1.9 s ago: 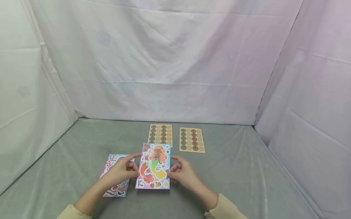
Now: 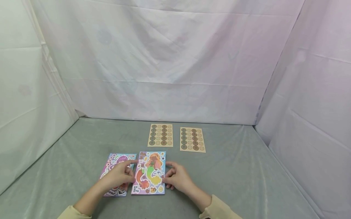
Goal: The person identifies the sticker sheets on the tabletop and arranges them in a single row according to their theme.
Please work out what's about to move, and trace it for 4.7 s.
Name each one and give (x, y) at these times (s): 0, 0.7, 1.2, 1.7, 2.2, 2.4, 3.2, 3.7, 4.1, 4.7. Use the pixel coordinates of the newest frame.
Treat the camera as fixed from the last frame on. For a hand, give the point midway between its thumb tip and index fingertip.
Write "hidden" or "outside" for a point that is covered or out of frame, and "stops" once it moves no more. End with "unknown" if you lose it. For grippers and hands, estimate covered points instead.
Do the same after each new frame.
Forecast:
left hand: (137, 172) (136, 172) (137, 173) (137, 173) (137, 174) (137, 173) (140, 170) (141, 164) (140, 157) (143, 148)
right hand: (163, 174) (162, 175) (162, 175) (162, 176) (161, 176) (162, 176) (165, 175) (169, 170) (173, 163) (176, 152)

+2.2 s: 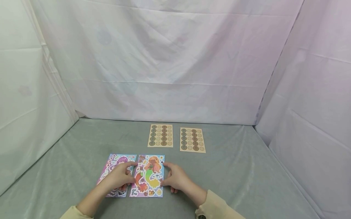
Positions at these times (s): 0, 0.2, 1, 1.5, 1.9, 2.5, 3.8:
left hand: (137, 174) (137, 174) (140, 171) (141, 164) (141, 157) (143, 148) (147, 136)
right hand: (161, 176) (162, 176) (165, 175) (169, 171) (173, 163) (176, 153) (174, 141)

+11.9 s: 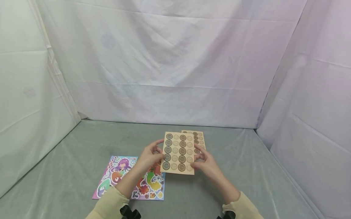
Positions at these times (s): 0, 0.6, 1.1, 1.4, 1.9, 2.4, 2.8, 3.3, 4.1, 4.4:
brown round-seal sticker sheet: (178, 153) (184, 159) (188, 163) (190, 165) (191, 169) (194, 174) (195, 176) stops
left hand: (165, 149) (169, 154) (174, 158) (176, 160) (178, 164) (180, 169) (181, 172) stops
right hand: (193, 155) (198, 159) (201, 161) (203, 162) (204, 164) (206, 168) (207, 170) stops

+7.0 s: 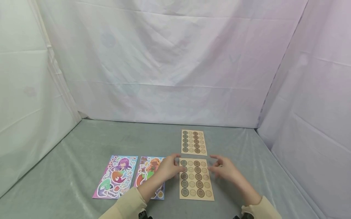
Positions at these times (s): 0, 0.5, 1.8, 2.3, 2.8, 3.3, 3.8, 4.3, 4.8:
left hand: (184, 163) (183, 156) (182, 142) stops
right hand: (210, 163) (209, 155) (208, 146) stops

